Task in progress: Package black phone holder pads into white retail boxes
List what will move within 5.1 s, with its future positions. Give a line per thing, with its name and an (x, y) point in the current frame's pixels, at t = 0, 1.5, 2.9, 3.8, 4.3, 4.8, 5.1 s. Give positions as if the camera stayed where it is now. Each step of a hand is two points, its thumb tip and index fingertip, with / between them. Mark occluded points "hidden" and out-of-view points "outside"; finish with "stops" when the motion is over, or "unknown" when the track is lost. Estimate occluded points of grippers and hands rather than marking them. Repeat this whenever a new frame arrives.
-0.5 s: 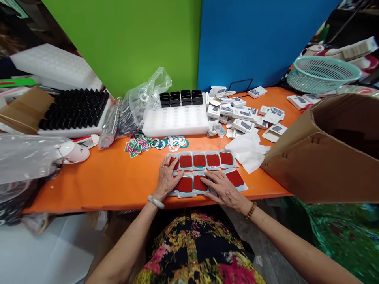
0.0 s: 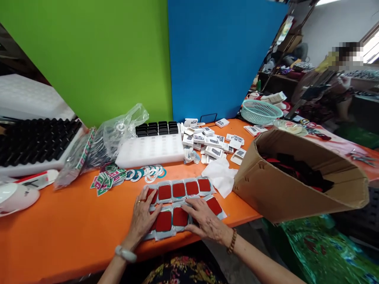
white retail box: hidden (166, 184) (125, 279) (116, 277) (117, 275) (107, 282) (110, 277)
red pad in clear wrapper: (148, 226) (148, 226) (148, 226) (143, 233) (140, 236) (129, 242) (137, 229)
left hand: (158, 203)/(156, 191) (154, 203)/(148, 188) (109, 281)/(142, 250) (99, 270)/(129, 251) (96, 270)/(127, 252) (81, 275)/(118, 258) (85, 270)/(125, 250)
right hand: (185, 228)/(181, 207) (177, 187)/(179, 180) (138, 254)/(140, 243) (142, 232)/(143, 218) (136, 238)/(137, 226) (124, 244)/(131, 226) (134, 226)/(142, 208)

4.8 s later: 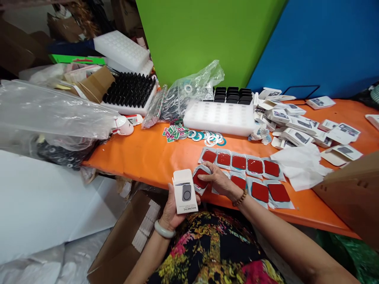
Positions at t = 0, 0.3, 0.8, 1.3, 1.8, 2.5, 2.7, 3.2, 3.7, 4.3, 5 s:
white retail box: (185, 194) (187, 193) (205, 207) (212, 218) (212, 218) (214, 219) (213, 222) (213, 221) (212, 218) stops
red pad in clear wrapper: (201, 178) (212, 171) (211, 179) (214, 195) hidden hidden hidden hidden hidden hidden hidden
left hand: (170, 182)/(191, 185) (173, 180)/(195, 182) (194, 191)/(215, 196) (205, 209)/(223, 211) (211, 213)/(210, 197) (212, 213)/(209, 201) (212, 215)/(213, 206) (212, 206)/(214, 213) (210, 205)/(209, 208) (212, 201)/(205, 195) (208, 200)/(206, 201)
right hand: (198, 177)/(200, 168) (211, 168)/(214, 158) (209, 177)/(209, 165) (212, 194)/(209, 182) (215, 207)/(207, 199) (217, 201)/(218, 209) (215, 212)/(215, 214) (217, 208)/(219, 213) (216, 208)/(216, 209) (219, 201)/(221, 196) (214, 200)/(215, 205)

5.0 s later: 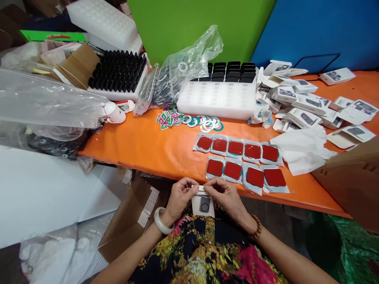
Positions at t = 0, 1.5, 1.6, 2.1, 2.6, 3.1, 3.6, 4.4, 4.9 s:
white retail box: (203, 204) (165, 151) (166, 151) (166, 150) (162, 155) stops
white retail box: hidden hidden hidden (290, 93) (222, 140) (191, 178) (193, 196) (181, 188) (180, 182)
red pad in clear wrapper: (204, 143) (204, 143) (204, 143) (204, 143) (204, 143) (204, 143) (204, 143) (199, 146) (199, 161)
left hand: (199, 187)/(198, 188) (167, 150)/(161, 140) (167, 148)/(161, 141) (168, 148)/(162, 142) (207, 157)/(203, 142) (188, 173)/(197, 165) (184, 198)/(204, 187) (174, 184)/(187, 181) (177, 178)/(184, 172)
right hand: (205, 187)/(206, 192) (265, 115)/(266, 109) (275, 107)/(274, 102) (288, 90)/(283, 89) (234, 140)/(233, 138) (203, 162)/(203, 159) (195, 170)/(199, 173) (199, 146)/(196, 137) (198, 156)/(194, 147)

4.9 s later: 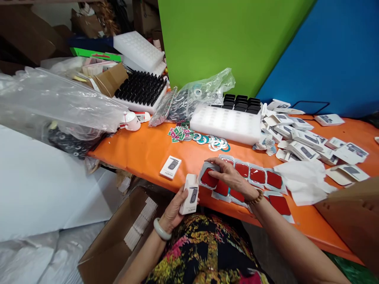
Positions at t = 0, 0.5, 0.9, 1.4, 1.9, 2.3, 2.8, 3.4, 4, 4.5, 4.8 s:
white retail box: (189, 196) (199, 206) (205, 211) (209, 217) (210, 216) (209, 219) (210, 219) (209, 219) (207, 196) (169, 159) (171, 161)
red pad in clear wrapper: (209, 177) (207, 179) (209, 188) hidden hidden hidden hidden hidden hidden hidden hidden
left hand: (188, 190)/(193, 185) (192, 192)/(206, 195) (195, 200)/(213, 199) (204, 215)/(213, 208) (204, 210)/(202, 198) (206, 207)/(204, 210) (209, 207)/(207, 204) (208, 203)/(205, 206) (211, 206)/(204, 183) (174, 164)/(168, 151) (175, 165)/(168, 153)
right hand: (209, 171)/(205, 162) (207, 175)/(203, 164) (208, 187)/(206, 178) (210, 209)/(207, 208) (217, 210)/(217, 199) (215, 208)/(216, 215) (215, 209)/(214, 210) (212, 202)/(212, 208) (211, 189)/(211, 189) (252, 161)/(251, 157) (284, 145)/(283, 141)

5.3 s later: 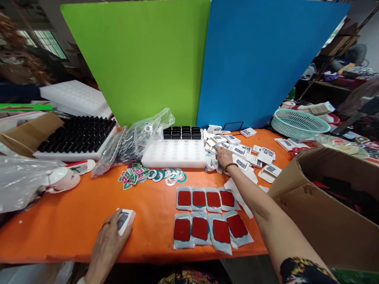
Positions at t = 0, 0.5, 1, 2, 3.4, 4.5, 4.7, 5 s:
white retail box: (124, 220) (119, 228) stops
white retail box: (221, 152) (188, 186) (152, 245) (160, 269) outside stops
red pad in clear wrapper: (184, 198) (184, 198) (184, 200) (171, 220) hidden hidden hidden hidden
left hand: (128, 220)/(120, 209) (166, 219)/(159, 205) (143, 232)/(155, 224) (149, 240)/(172, 247) (167, 279)/(164, 251) (167, 283)/(169, 266) (165, 280)/(169, 272) (165, 277)/(171, 273)
right hand: (218, 155)/(216, 151) (195, 192)/(192, 189) (182, 200)/(180, 192) (168, 218)/(170, 207) (172, 267)/(165, 267) (171, 283)/(172, 276) (173, 283)/(173, 264) (174, 280)/(174, 276)

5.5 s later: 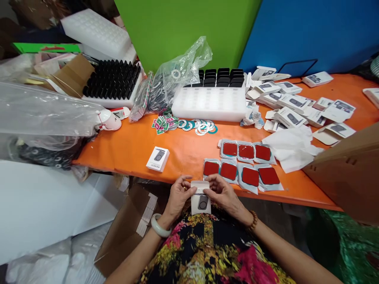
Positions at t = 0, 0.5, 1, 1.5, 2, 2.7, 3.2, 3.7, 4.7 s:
white retail box: (201, 201) (200, 203) (199, 203) (191, 173) (156, 152) (154, 155) stops
white retail box: hidden hidden hidden hidden hidden (231, 134) (191, 175) (189, 177) (194, 187)
red pad in clear wrapper: (211, 168) (211, 168) (211, 168) (211, 168) (211, 168) (211, 168) (211, 168) (209, 169) (205, 160)
left hand: (197, 187)/(192, 180) (195, 190)/(195, 190) (196, 193)/(195, 195) (195, 178)/(187, 159) (158, 153)/(151, 143) (182, 151)/(191, 154) (185, 169)/(192, 165) (182, 171)/(192, 170) (187, 177)/(199, 178)
right hand: (204, 188)/(206, 184) (203, 190)/(202, 192) (200, 194)/(199, 195) (195, 167)/(196, 163) (276, 112)/(279, 106) (228, 135)/(225, 126) (201, 186)/(192, 181) (211, 171)/(207, 161) (206, 159)/(206, 148)

